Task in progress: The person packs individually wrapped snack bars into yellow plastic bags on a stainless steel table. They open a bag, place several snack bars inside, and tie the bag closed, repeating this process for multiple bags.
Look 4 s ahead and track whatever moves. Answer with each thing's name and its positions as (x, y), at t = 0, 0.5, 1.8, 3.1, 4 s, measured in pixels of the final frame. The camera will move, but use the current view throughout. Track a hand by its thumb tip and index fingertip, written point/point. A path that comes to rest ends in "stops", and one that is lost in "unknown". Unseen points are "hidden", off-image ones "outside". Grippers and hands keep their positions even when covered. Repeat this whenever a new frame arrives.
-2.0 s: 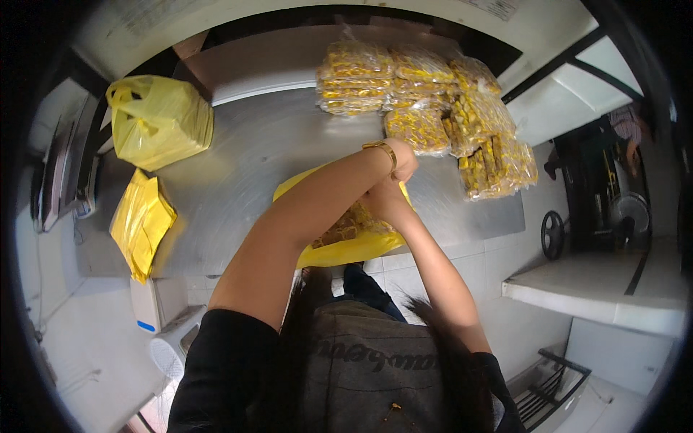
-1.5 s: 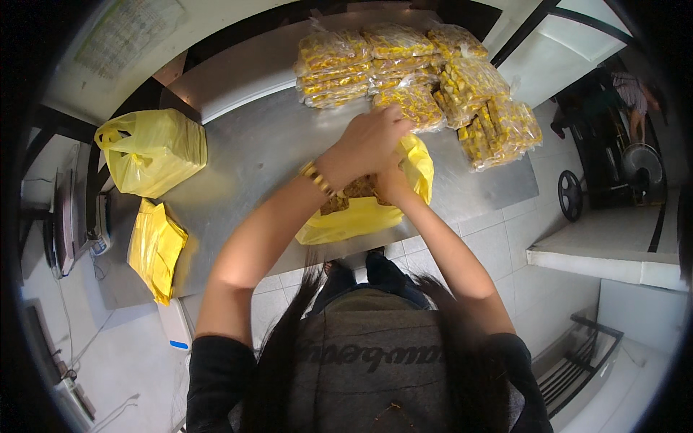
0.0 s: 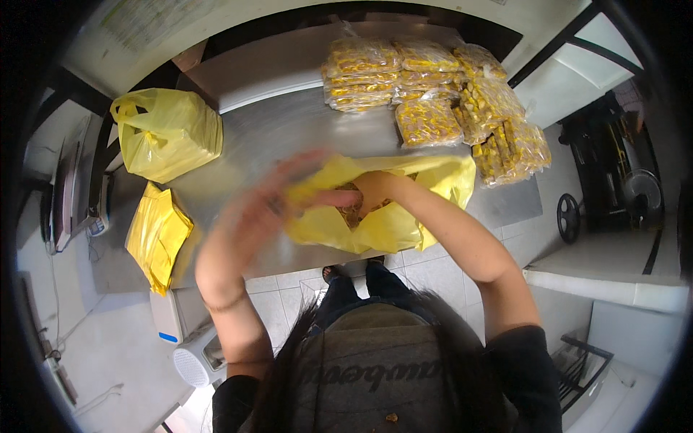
yellow plastic carrier bag: (381, 208) (380, 212) (408, 177) (389, 183) (395, 182)
left hand: (291, 203)/(311, 148) (322, 180)/(325, 173) (270, 79)/(296, 68) (366, 179)/(371, 168) (400, 131)/(398, 132)
right hand: (357, 206)/(343, 180) (371, 231)/(351, 198) (510, 141)/(532, 145) (432, 244)/(431, 235) (392, 188)/(390, 173)

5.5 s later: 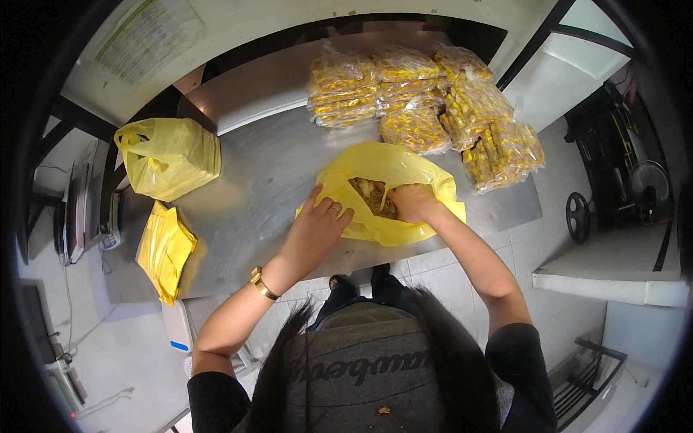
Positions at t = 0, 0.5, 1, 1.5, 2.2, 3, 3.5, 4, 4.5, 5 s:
yellow plastic carrier bag: (381, 193) (377, 188) (347, 177) (391, 193) (368, 201) (333, 235) (327, 219) (342, 214) (327, 231) (315, 231)
clear pack of snack bars: (415, 128) (415, 128) (414, 126) (414, 125) (407, 130) (366, 203) (344, 212) (330, 215) stops
clear pack of snack bars: hidden hidden hidden hidden hidden (373, 142) (373, 142) (411, 131) (411, 122) (375, 150)
left hand: (336, 232)/(345, 216) (308, 211)/(300, 190) (207, 120)/(207, 98) (281, 239)/(283, 189) (285, 263)/(293, 214) (292, 261)/(293, 203) (277, 246)/(275, 186) (285, 257)/(283, 197) (289, 261)/(285, 206) (270, 243)/(259, 180)
right hand: (398, 219)/(385, 192) (406, 206)/(393, 181) (477, 133)/(458, 107) (440, 135)/(439, 125) (455, 142)/(452, 126) (368, 181)/(367, 162) (363, 224)/(344, 188) (430, 142)/(432, 148) (418, 121)/(422, 123) (419, 151)/(406, 106)

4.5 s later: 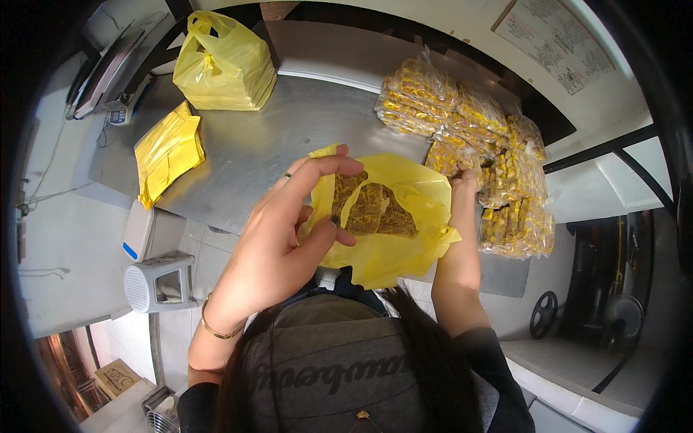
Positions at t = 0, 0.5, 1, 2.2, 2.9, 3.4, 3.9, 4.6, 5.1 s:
yellow plastic carrier bag: (379, 219) (365, 212) (371, 212) (434, 204) (421, 194) (410, 199) (403, 226) (441, 230) (437, 241)
clear pack of snack bars: (453, 158) (457, 171) (411, 203) (405, 215) stops
clear pack of snack bars: (537, 229) (537, 229) (537, 229) (529, 230) (578, 228) (379, 203) (359, 188) stops
left hand: (323, 228)/(351, 173) (310, 201)/(336, 135) (308, 224)/(345, 159) (316, 218)/(343, 162) (327, 210)/(345, 136) (321, 208)/(342, 133) (329, 212)/(361, 143) (340, 224)/(370, 147) (352, 239)/(379, 159)
right hand: (458, 160)/(459, 164) (475, 190)/(481, 147) (425, 191)/(417, 187) (538, 226)/(541, 227) (603, 239)/(607, 198) (391, 196)/(413, 187) (347, 221)/(375, 200) (526, 180)/(536, 195) (526, 170)/(531, 182)

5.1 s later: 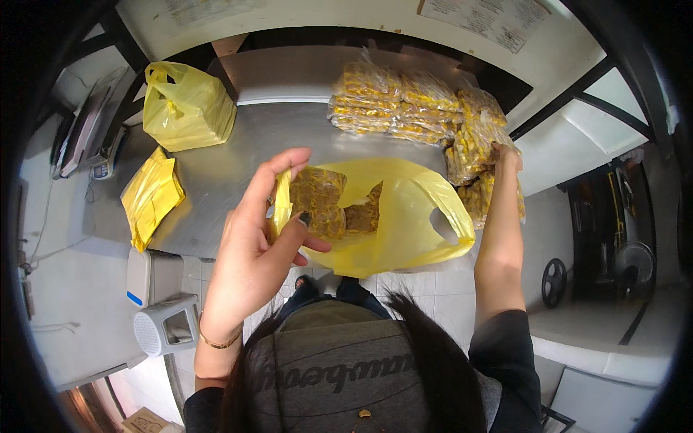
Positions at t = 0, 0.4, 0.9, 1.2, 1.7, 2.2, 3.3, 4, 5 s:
yellow plastic carrier bag: (374, 216) (354, 220) (322, 216) (322, 215) (325, 196) (359, 192) (339, 185) (324, 192) (334, 204)
clear pack of snack bars: (483, 142) (487, 134) (393, 162) (366, 203) (361, 199) (362, 197) (362, 197) hidden hidden
clear pack of snack bars: (490, 196) (490, 196) (490, 196) (490, 196) (490, 196) (490, 196) (521, 199) (336, 194) (312, 201)
left hand: (294, 230)/(302, 155) (280, 225)/(288, 158) (264, 187)/(266, 120) (271, 201)/(277, 127) (265, 199)/(271, 125) (254, 207)/(260, 129) (265, 209)/(267, 134) (269, 208)/(268, 126) (274, 209)/(278, 134)
right hand: (493, 143)/(502, 154) (497, 138)/(501, 139) (418, 163)/(424, 117) (368, 185)/(372, 180) (380, 193)/(397, 182) (544, 160)/(547, 149) (541, 203)/(539, 182) (351, 192)/(364, 177) (322, 229)/(321, 228)

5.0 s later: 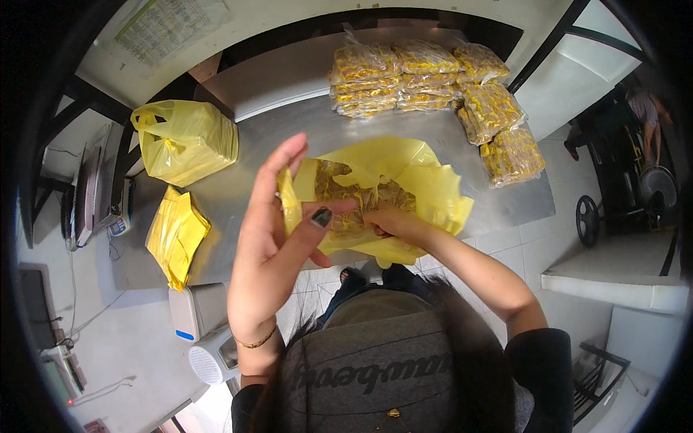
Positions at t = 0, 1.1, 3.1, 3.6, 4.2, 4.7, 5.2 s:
yellow plastic carrier bag: (379, 197) (433, 196) (361, 181) (401, 168) (375, 186) (382, 175) (381, 191)
clear pack of snack bars: (512, 156) (512, 153) (398, 176) stops
left hand: (317, 219)/(298, 138) (340, 204)/(323, 128) (243, 166)/(249, 119) (269, 188)/(265, 132) (304, 224)/(290, 180) (341, 244)/(338, 227) (365, 271)/(363, 272)
right hand: (361, 220)/(358, 220) (515, 147)/(528, 161) (463, 166)/(441, 135) (519, 161)/(540, 158) (517, 157)/(522, 162) (514, 165)/(511, 167) (515, 172)/(512, 171)

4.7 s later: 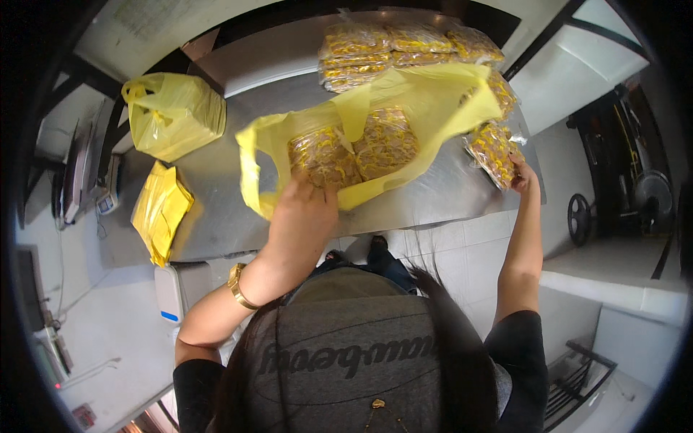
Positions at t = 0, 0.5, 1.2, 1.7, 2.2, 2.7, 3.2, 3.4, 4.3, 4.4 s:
yellow plastic carrier bag: (363, 141) (361, 158) (358, 161) (376, 169) (380, 176) (399, 174) (368, 169) (364, 167) (356, 160) (362, 156)
clear pack of snack bars: (322, 157) (336, 169) (334, 172) (349, 180) (349, 186) (326, 164) stops
clear pack of snack bars: (386, 142) (386, 142) (386, 142) (382, 167) (383, 175) (384, 162) (384, 162) (384, 162) hidden hidden
clear pack of snack bars: (495, 153) (494, 158) (498, 152) (498, 152) (498, 152) (498, 152) (490, 144) (492, 151) (378, 146) (375, 152)
left hand: (319, 212)/(317, 194) (343, 242)/(341, 243) (332, 191)/(349, 154) (342, 199)/(343, 156) (342, 204)/(334, 166) (339, 207)/(358, 162) (263, 161)/(282, 148) (270, 155)/(287, 124) (267, 138)/(283, 106) (260, 138)/(275, 107)
right hand: (507, 153)/(504, 155) (508, 161)/(505, 159) (386, 218)/(382, 165) (377, 220)/(372, 213) (380, 234)/(373, 227) (547, 146)/(547, 144) (489, 154)/(488, 153) (503, 156)/(499, 154) (341, 163)/(356, 133) (344, 169)/(352, 132)

